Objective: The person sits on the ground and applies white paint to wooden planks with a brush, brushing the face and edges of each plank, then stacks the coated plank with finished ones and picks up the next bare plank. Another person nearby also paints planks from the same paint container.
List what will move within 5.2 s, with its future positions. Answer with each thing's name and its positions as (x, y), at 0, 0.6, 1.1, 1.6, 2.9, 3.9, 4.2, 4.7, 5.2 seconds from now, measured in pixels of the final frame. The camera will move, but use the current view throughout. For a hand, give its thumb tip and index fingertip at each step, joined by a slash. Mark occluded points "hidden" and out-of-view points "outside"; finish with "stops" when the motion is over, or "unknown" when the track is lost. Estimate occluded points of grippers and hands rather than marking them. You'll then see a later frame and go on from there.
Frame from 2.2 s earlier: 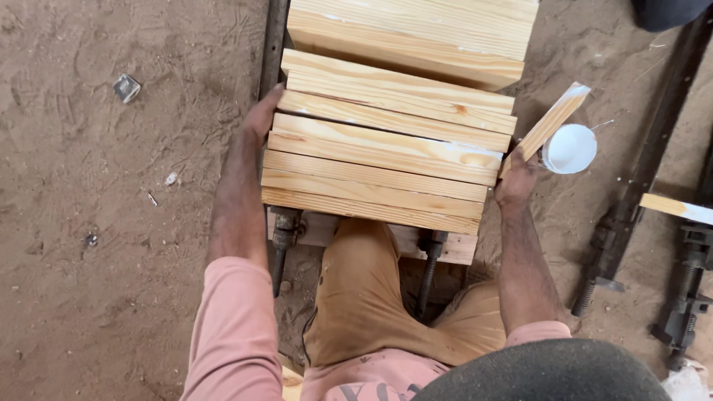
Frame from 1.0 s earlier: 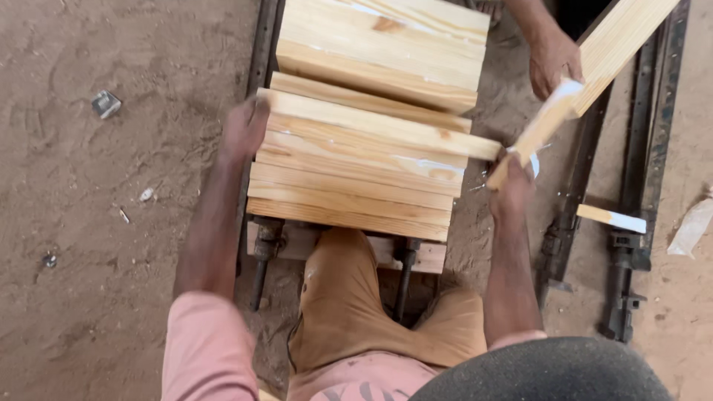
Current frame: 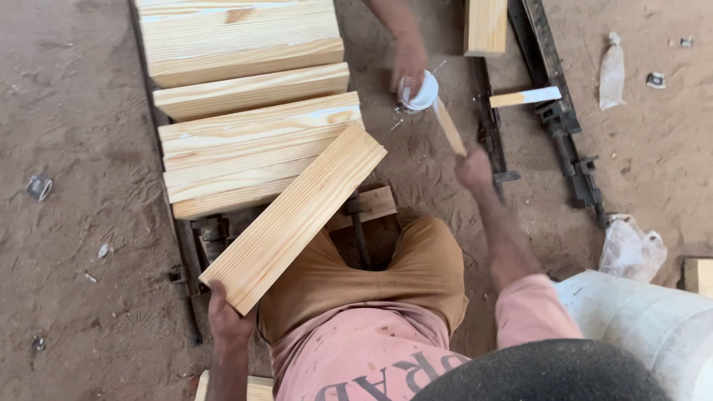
flat wooden spreader stick: (448, 125) (424, 100) (422, 117) (423, 127) (372, 161) (385, 151) (384, 148) (366, 154) (391, 129)
pine plank with a small edge knot: (294, 218) (289, 250) (287, 255) (285, 245) (310, 216) stops
left hand: (210, 280)/(235, 263) (196, 314)/(219, 302) (196, 307)/(217, 297) (196, 305)/(216, 296) (235, 280)/(252, 263) (241, 275)/(259, 261) stops
right hand: (456, 148)/(459, 141) (428, 109)/(429, 109) (424, 118)/(424, 117) (427, 140)/(429, 129) (408, 188)/(394, 167) (393, 179)/(388, 160) (400, 167)/(392, 150) (392, 178)/(387, 163) (400, 159)/(393, 139)

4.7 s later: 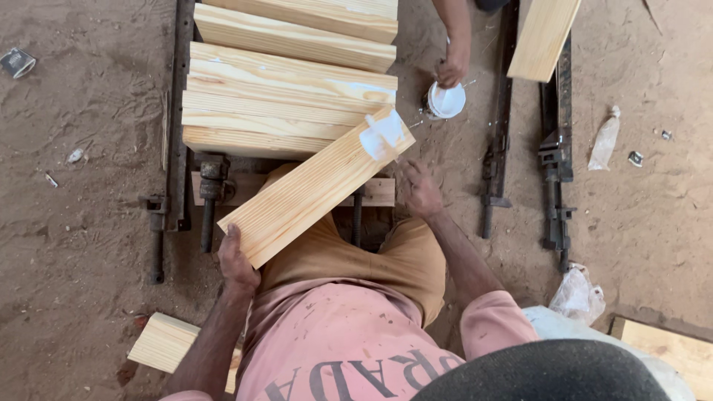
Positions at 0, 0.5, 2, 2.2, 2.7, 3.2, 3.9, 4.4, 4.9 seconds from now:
flat wooden spreader stick: (384, 141) (415, 125) (356, 170) (386, 123) (379, 170) (472, 128) (449, 126) (451, 128) (432, 142)
pine plank with a small edge knot: (316, 186) (315, 185) (323, 186) (322, 183) (318, 186) (295, 195) (297, 219) (290, 204) (295, 192)
left hand: (231, 226)/(246, 216) (230, 226)/(245, 217) (237, 225)/(251, 220) (237, 223)/(252, 218) (229, 230)/(248, 219) (202, 262)/(218, 248) (221, 295)/(226, 283) (213, 271)/(218, 264) (185, 254)/(226, 239)
right hand: (403, 171)/(401, 157) (415, 156)/(414, 135) (382, 201)/(378, 189) (394, 154)/(394, 138) (397, 191)/(402, 180) (478, 150)/(478, 141) (451, 118)/(446, 125) (452, 130)/(448, 136) (439, 145)/(434, 150)

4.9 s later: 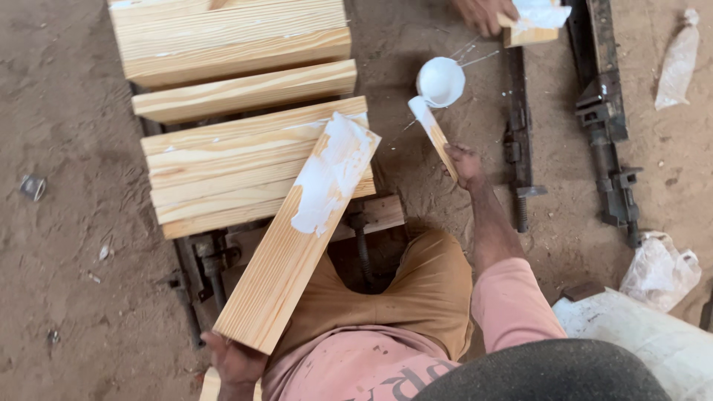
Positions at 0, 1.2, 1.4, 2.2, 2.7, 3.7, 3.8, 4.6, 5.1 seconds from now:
flat wooden spreader stick: (435, 136) (326, 249) (358, 214) (315, 274) (332, 253) (357, 224) (359, 215) (383, 178) (370, 123)
pine plank with a small edge knot: (299, 233) (306, 228) (305, 225) (304, 229) (305, 226) (304, 225) (303, 225) (319, 216) (322, 213)
left hand: (207, 332)/(245, 299) (228, 300)/(253, 263) (226, 297)/(252, 258) (232, 288)/(256, 251) (231, 289)/(258, 252) (225, 298)/(255, 259) (225, 297)/(251, 259) (246, 293)/(276, 267) (251, 288)/(283, 264)
right hand: (443, 138)/(439, 144) (364, 261)/(354, 248) (378, 229)/(378, 216) (352, 300)/(336, 292) (397, 253)/(383, 241) (392, 240)/(399, 241) (381, 232)/(368, 218) (406, 203)/(397, 189) (391, 159)/(384, 151)

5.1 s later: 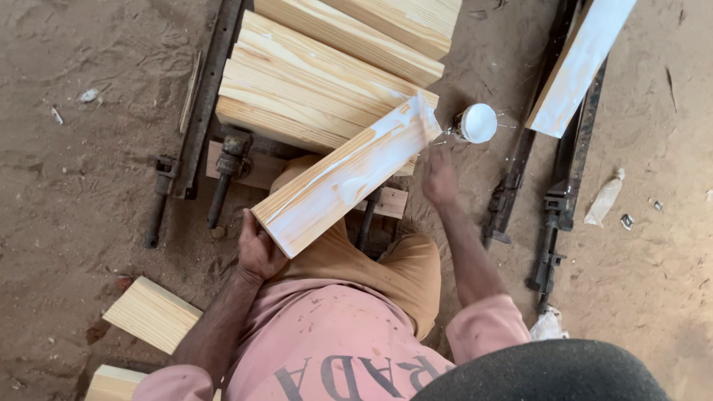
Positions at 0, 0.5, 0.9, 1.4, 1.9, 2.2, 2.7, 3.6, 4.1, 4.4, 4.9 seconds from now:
flat wooden spreader stick: (424, 123) (414, 126) (345, 181) (315, 208) (304, 226) (310, 171) (341, 205) (280, 209) (339, 220) (420, 167) (388, 185)
left hand: (244, 209)/(285, 202) (253, 207)/(293, 199) (259, 204)/(301, 196) (263, 200)/(304, 190) (265, 198)/(308, 186) (265, 195)/(308, 184) (258, 199)/(303, 187) (257, 199)/(312, 185) (249, 206)/(300, 193) (237, 204)/(288, 195) (219, 204)/(268, 196)
right hand: (424, 160)/(422, 151) (415, 155)/(418, 138) (375, 216)/(370, 197) (353, 243)/(342, 225) (341, 257)/(329, 241) (337, 212)/(331, 191) (357, 236)/(352, 220) (332, 237)/(320, 209) (365, 241)/(359, 226) (415, 205)/(418, 186) (406, 213)/(400, 197)

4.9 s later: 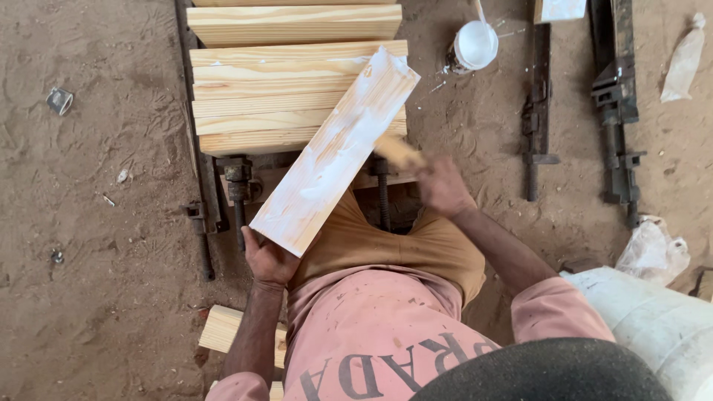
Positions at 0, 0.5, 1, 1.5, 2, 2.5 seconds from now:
flat wooden spreader stick: (396, 150) (402, 93) (379, 59) (422, 60) (407, 77) (356, 117)
left hand: (241, 227)/(283, 204) (241, 231)/(279, 210) (251, 231)/(287, 214) (253, 226)/(290, 206) (256, 230)/(289, 211) (257, 221)/(295, 199)
right hand: (424, 171)/(412, 158) (434, 133)/(423, 109) (416, 90)/(401, 70) (431, 105)/(433, 77) (430, 117)/(427, 99) (394, 148)/(383, 130)

